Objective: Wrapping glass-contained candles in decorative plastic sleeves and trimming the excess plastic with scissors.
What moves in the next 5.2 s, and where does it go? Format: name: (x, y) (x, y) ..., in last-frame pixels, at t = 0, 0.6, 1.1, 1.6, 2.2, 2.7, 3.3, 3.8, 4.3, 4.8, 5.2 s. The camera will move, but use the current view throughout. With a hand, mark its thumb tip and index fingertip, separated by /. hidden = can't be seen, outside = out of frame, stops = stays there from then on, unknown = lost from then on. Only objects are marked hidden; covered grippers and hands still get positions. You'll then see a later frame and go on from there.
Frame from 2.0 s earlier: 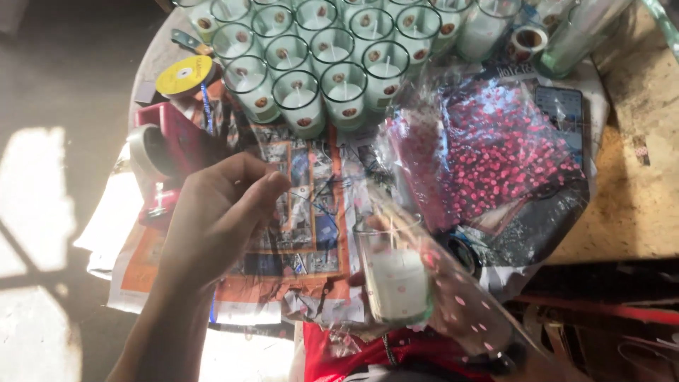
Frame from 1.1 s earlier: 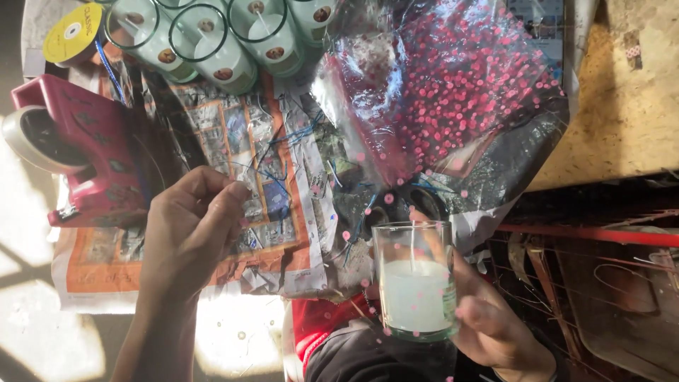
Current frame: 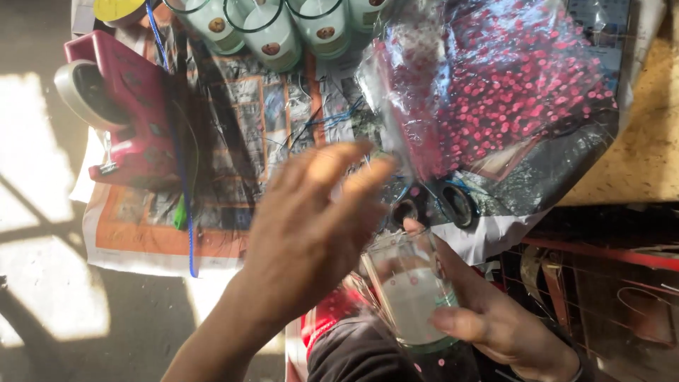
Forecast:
white candle in a glass: (412, 293) (436, 241) (430, 223) (431, 228) (419, 252) (428, 273) (407, 279) (429, 283) (446, 263) (447, 270) (422, 276)
clear plastic sheet with pink dots: (403, 265) (429, 205) (424, 183) (427, 181) (400, 201) (402, 219) (384, 224) (425, 234) (451, 236) (435, 233) (411, 236)
left hand: (386, 207)/(389, 162) (454, 308)/(453, 221) (434, 249)/(438, 179) (427, 242)/(434, 168) (247, 192)/(219, 140) (87, 148)/(102, 161) (104, 199)/(114, 199) (423, 307)/(421, 315) (501, 324)/(500, 322) (461, 271)/(456, 263) (425, 276)/(432, 249)
right hand: (436, 317)/(415, 226) (457, 265)/(444, 175) (471, 254)/(445, 163) (462, 264)/(443, 170) (441, 288)/(426, 189) (444, 302)/(426, 193) (422, 300)/(402, 198) (476, 322)/(416, 195) (475, 304)/(440, 204) (452, 302)/(422, 202) (424, 299)/(413, 218)

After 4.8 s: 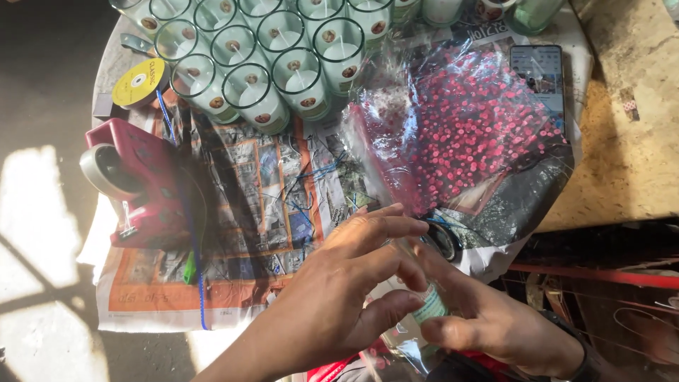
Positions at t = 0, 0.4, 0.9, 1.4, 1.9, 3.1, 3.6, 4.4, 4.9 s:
white candle in a glass: (414, 297) (399, 306) (387, 304) (385, 301) (408, 250) (459, 226) (445, 224) (450, 226) (452, 229)
clear plastic sheet with pink dots: (401, 265) (387, 270) (375, 274) (367, 269) (398, 197) (483, 183) (470, 171) (469, 171) (474, 167)
left hand: (420, 296)/(418, 290) (398, 304)/(399, 279) (366, 300)/(370, 291) (379, 375)/(394, 267) (388, 349)/(380, 255) (432, 285)/(413, 209) (429, 280)/(392, 199) (430, 297)/(409, 222) (416, 245)/(398, 240)
right hand: (421, 326)/(394, 238) (407, 329)/(392, 253) (397, 331)/(385, 267) (382, 332)/(378, 244) (438, 292)/(426, 181) (504, 248)/(460, 195) (504, 233)/(453, 203) (460, 247)/(443, 219) (449, 258)/(449, 182)

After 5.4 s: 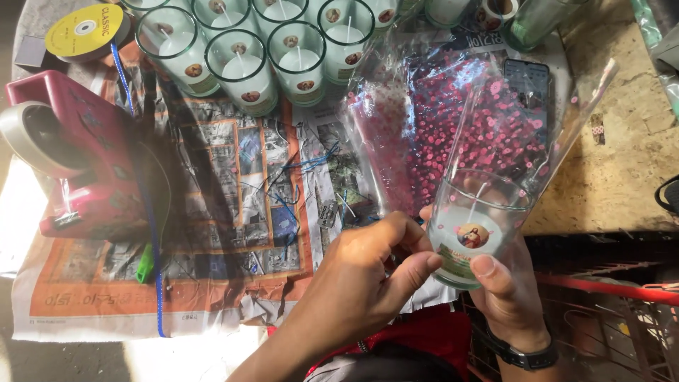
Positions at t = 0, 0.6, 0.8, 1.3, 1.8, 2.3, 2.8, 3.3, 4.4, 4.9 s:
white candle in a glass: (473, 230) (464, 235) (454, 224) (463, 248) (474, 243) (455, 231) (433, 229) (446, 228) (431, 231) (480, 178)
clear plastic sheet with pink dots: (496, 175) (476, 179) (465, 169) (468, 186) (471, 187) (452, 182) (431, 170) (450, 169) (430, 182) (517, 126)
left hand: (435, 262)/(421, 259) (436, 249)/(418, 256) (434, 249)/(417, 256) (366, 263)/(350, 269) (32, 208)/(42, 234) (64, 243)/(82, 241) (273, 269)/(273, 276) (421, 251)/(392, 245) (421, 262)/(391, 180) (416, 254)/(375, 178)
right hand: (478, 259)/(466, 188) (490, 259)/(450, 188) (484, 247)/(448, 189) (466, 285)/(480, 236) (473, 272)/(462, 198) (464, 260)/(442, 193) (430, 261)/(415, 204) (431, 262)/(440, 203) (431, 270)/(421, 197) (469, 211)/(472, 142)

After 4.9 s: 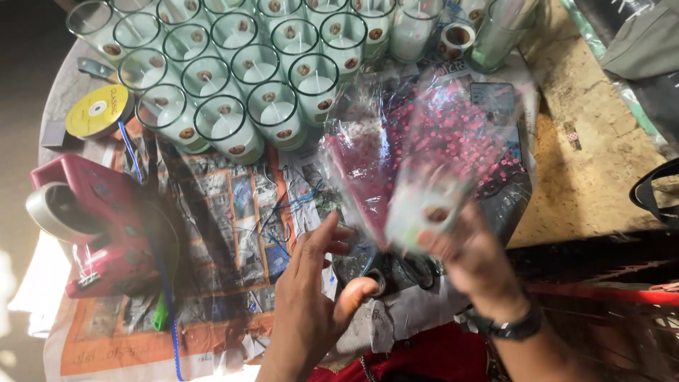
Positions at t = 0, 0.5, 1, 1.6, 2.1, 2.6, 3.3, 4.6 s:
white candle in a glass: (428, 207) (518, 177) (520, 178) (483, 183) (532, 113) (425, 52) (427, 61) (427, 61)
clear plastic sheet with pink dots: (448, 159) (558, 132) (560, 137) (511, 144) (577, 59) (432, 25) (436, 30) (436, 30)
stack of pink-dotted plastic sheets: (419, 154) (414, 156) (410, 164) (400, 166) (413, 184) (407, 190) (392, 173) (415, 184)
clear plastic sheet with pink dots: hidden hidden hidden hidden hidden hidden (403, 140) (386, 122)
left hand: (374, 283)/(336, 216) (366, 155)/(341, 115) (356, 147)/(343, 129) (374, 92)/(372, 58) (385, 167)/(388, 168) (382, 180)/(385, 175) (377, 113)/(370, 112) outside/(285, 7)
right hand: (420, 238)/(421, 174) (520, 194)/(521, 145) (513, 193)/(532, 146) (477, 200)/(494, 159) (507, 116)/(536, 73) (408, 78)/(452, 28) (438, 150)/(448, 121) (412, 173)/(424, 94)

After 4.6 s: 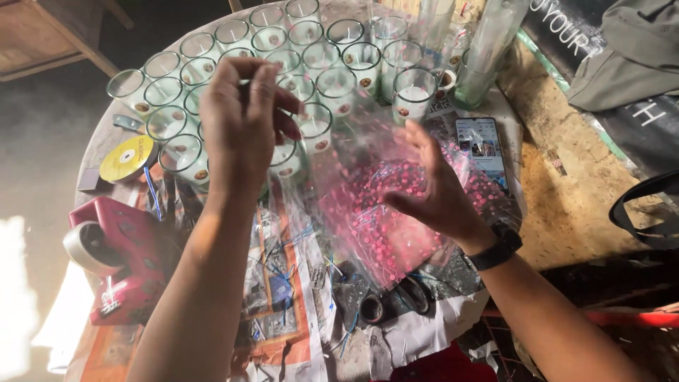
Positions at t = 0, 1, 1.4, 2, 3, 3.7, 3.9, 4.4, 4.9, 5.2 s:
stack of pink-dotted plastic sheets: (403, 212) (375, 216) stops
clear plastic sheet with pink dots: (361, 159) (370, 226) (359, 232) (360, 229) (388, 231) (389, 225) (399, 223) (418, 249) (425, 269) (426, 265)
black-handled scissors: (387, 292) (387, 292) (387, 292) (387, 292) (387, 292) (387, 294) (346, 302) (291, 303) (286, 301) (286, 301)
left hand: (271, 70)/(275, 78) (291, 184)/(298, 187) (249, 200)/(264, 208) (235, 208)/(251, 200) (224, 230)/(228, 221) (359, 333)/(376, 294) (311, 349)/(326, 312) (305, 334)/(279, 304) (362, 345)/(330, 293) (363, 329)/(370, 313)
right hand: (386, 201)/(397, 134) (452, 173)/(447, 185) (454, 167)/(449, 181) (444, 179)/(440, 193) (435, 170)/(437, 186) (424, 176)/(430, 189) (426, 176)/(433, 190) (476, 201)/(473, 207) (487, 206)/(504, 242) (474, 196)/(469, 211)

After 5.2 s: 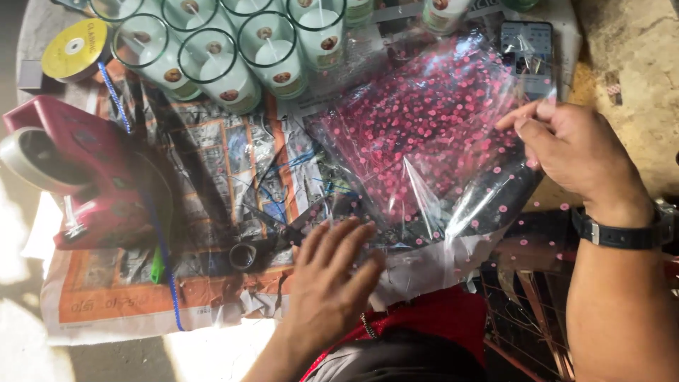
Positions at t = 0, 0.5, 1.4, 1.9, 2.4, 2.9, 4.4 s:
clear plastic sheet with pink dots: (446, 202) (381, 209) (405, 163) (408, 165) (403, 173) (403, 173) (400, 184)
black-handled scissors: (286, 240) (286, 240) (278, 238) (238, 258) (243, 281) (382, 240) (381, 330)
left hand: (371, 271)/(380, 254) (250, 130)/(250, 135) (250, 263)/(246, 232) (212, 276)/(221, 239) (223, 289)/(219, 256) (353, 273)/(364, 246) outside/(375, 337)
right hand: (521, 122)/(510, 141) (493, 147)/(489, 151) (370, 208)/(362, 154) (371, 203)/(365, 156) (387, 223)/(350, 195) (402, 217)/(376, 206) (406, 266)/(406, 253)

